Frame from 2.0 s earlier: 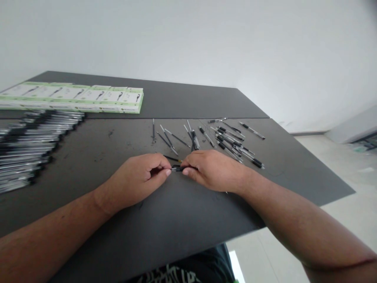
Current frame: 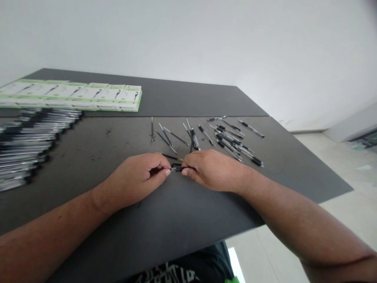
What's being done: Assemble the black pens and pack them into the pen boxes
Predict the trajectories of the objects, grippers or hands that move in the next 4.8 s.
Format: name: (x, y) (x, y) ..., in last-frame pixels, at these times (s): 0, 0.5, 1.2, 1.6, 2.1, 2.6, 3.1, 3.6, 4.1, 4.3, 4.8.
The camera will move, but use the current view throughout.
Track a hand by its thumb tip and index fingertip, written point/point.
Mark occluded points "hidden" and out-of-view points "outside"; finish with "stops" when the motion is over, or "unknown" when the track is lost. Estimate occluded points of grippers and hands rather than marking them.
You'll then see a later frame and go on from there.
black pen with clear barrel: (184, 168) (186, 168) (184, 169) (218, 131) (231, 115) (225, 116) (227, 115) (216, 121) (181, 163) (183, 164) (179, 172)
left hand: (166, 171)/(166, 174) (166, 171)/(166, 174) (166, 171)/(167, 175) (168, 170)/(172, 163) (168, 171)/(173, 167) (169, 171)/(173, 169) (169, 170)/(173, 170) (169, 165)/(174, 163) (173, 168)/(172, 172) (176, 168)/(172, 173) (174, 176)/(168, 181)
right hand: (182, 173)/(184, 174) (182, 175)/(182, 172) (181, 173)/(179, 172) (206, 135)/(206, 133) (225, 118)/(224, 118) (221, 120)/(222, 120) (224, 120)/(223, 120) (208, 128)/(206, 128) (176, 167)/(175, 166) (175, 166)/(174, 167) (171, 177)/(171, 172)

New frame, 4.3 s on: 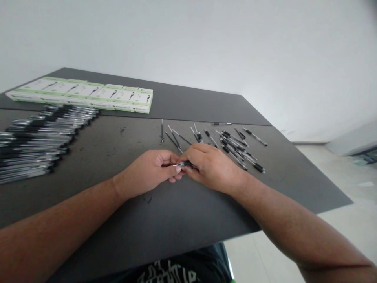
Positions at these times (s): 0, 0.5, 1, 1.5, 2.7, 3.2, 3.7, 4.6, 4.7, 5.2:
black pen with clear barrel: (191, 165) (187, 172) (190, 159) (190, 161) (187, 164) (195, 168) (188, 164) (187, 159) stops
left hand: (185, 168)/(181, 173) (182, 176)/(176, 180) (176, 157)/(175, 158) (178, 162)/(176, 164) (179, 167)/(178, 168) (179, 168)/(178, 168) (178, 165)/(176, 166) (176, 159)/(177, 157) (176, 159)/(177, 157) (176, 158)/(172, 161)
right hand: (184, 166)/(183, 167) (181, 176)/(180, 172) (193, 158)/(187, 159) (190, 162)/(188, 165) (190, 164)/(179, 150) unknown

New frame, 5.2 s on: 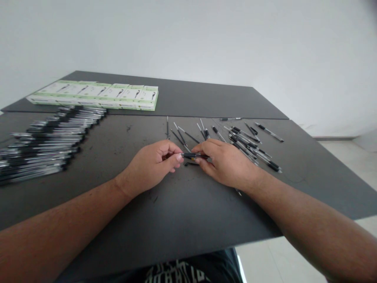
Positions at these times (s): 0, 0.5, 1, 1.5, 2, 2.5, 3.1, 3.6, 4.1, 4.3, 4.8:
right hand: (198, 159)/(192, 154) (196, 162)/(195, 158) (195, 160)/(196, 161) (195, 163)/(194, 160) (194, 163)/(194, 163) (194, 164)/(194, 166) (195, 160)/(192, 157) (193, 162)/(192, 161) stops

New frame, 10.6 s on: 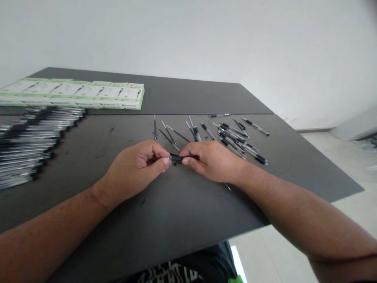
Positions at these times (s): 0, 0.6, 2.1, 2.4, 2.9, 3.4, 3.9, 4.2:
black pen with clear barrel: (183, 159) (183, 159) (254, 124) (258, 127) (259, 128) stops
right hand: (183, 162)/(180, 161) (183, 163)/(179, 163) (252, 123)/(252, 123) (254, 127)/(252, 125) (255, 126)/(255, 124) (251, 126)/(248, 125) (257, 158)/(255, 153) (261, 164)/(258, 160)

